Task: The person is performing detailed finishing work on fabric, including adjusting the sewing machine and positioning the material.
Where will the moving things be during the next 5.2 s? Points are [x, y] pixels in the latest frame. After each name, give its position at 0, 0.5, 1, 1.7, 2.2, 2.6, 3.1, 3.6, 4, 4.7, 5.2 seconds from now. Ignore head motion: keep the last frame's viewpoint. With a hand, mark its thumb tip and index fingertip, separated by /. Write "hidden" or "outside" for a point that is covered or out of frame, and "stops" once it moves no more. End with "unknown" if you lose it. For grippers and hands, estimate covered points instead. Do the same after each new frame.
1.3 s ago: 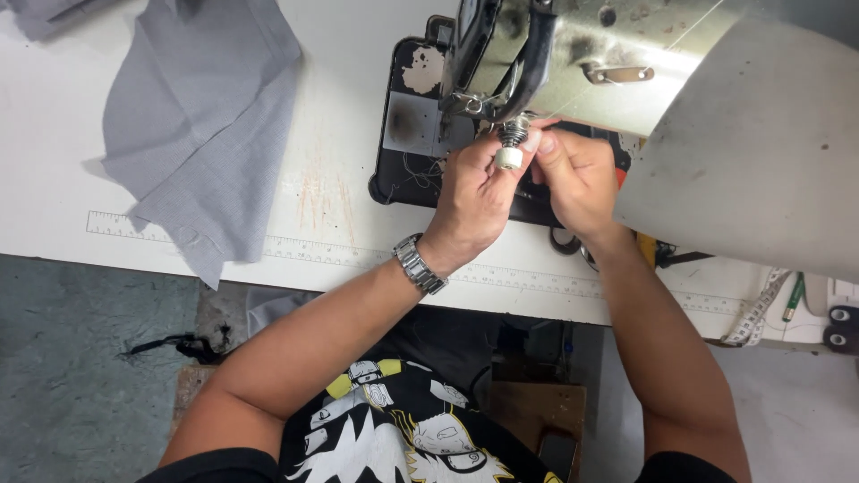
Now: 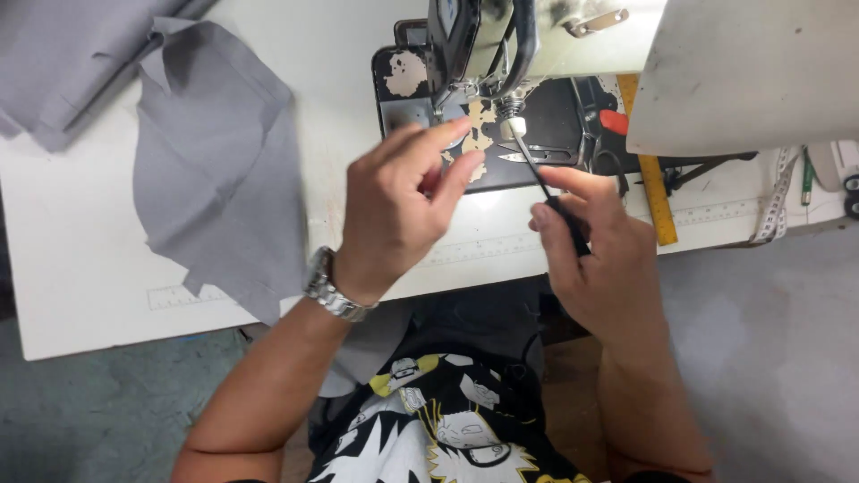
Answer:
black-handled screwdriver: [548, 196] [531, 180] [518, 193] [483, 178] [475, 177] [519, 181] [511, 210] [536, 193] [577, 219] [600, 124] [620, 139]
strand of grey sewing thread: [401, 166] [401, 166] [401, 166] [401, 166] [401, 166] [401, 166] [401, 166] [404, 168] [407, 170] [424, 174] [434, 167]
left hand: [478, 157]/[467, 122] [419, 212]/[403, 167] [406, 205]/[396, 210] [406, 212]/[401, 205] [404, 213]/[399, 205] [409, 217]/[406, 203] [407, 184]/[394, 132] [415, 149]/[408, 145] [396, 189]/[392, 193] [438, 220]/[434, 232] [458, 208]/[428, 144]
right hand: [543, 207]/[549, 177] [516, 175]/[523, 163] [510, 191]/[517, 172] [468, 197]/[487, 184] [463, 188]/[479, 191] [503, 197]/[527, 192] [502, 229]/[520, 217] [528, 209]/[546, 203] [571, 229]/[594, 214] [610, 129]/[611, 126] [604, 128]/[609, 110]

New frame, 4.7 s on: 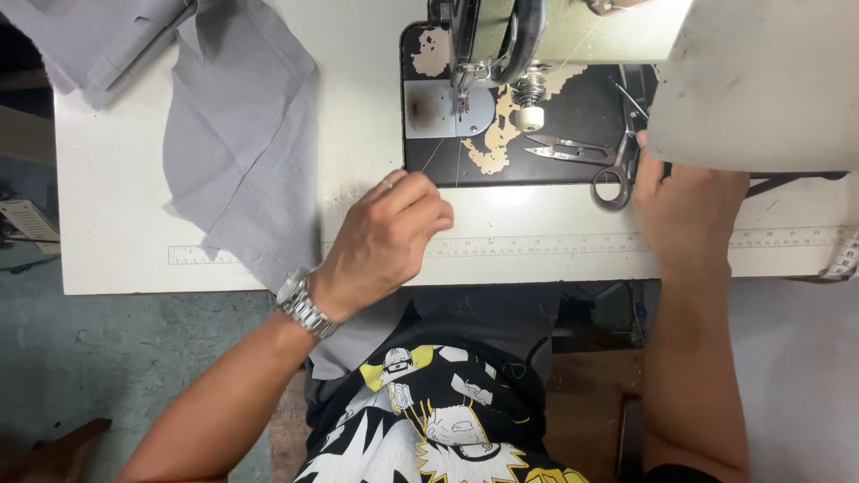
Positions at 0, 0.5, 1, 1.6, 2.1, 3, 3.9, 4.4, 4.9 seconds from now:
black-handled screwdriver: [647, 123] [653, 144] hidden hidden hidden hidden [669, 144] stops
large metal tailor's scissors: [627, 145] [627, 145] [627, 145] [627, 145] [627, 145] [642, 132] [538, 327] [673, 132] [607, 176]
strand of grey sewing thread: [432, 164] [444, 157] [444, 157] [458, 142] [433, 188] [450, 321] [372, 341] hidden hidden
left hand: [445, 214]/[438, 226] [471, 203]/[445, 132] [457, 208]/[435, 164] [456, 158]/[451, 160] [420, 220]/[432, 221] [459, 382]/[464, 406] [303, 366]/[325, 367] [192, 369]/[191, 351] [306, 281]/[294, 304]
right hand: [657, 130]/[659, 126] [646, 129]/[653, 109] [639, 188]/[640, 182] [617, 195]/[623, 185] [616, 195]/[624, 186] [646, 178]/[665, 162] [579, 387]/[584, 362] [653, 174]/[706, 179] [395, 288]/[392, 271]

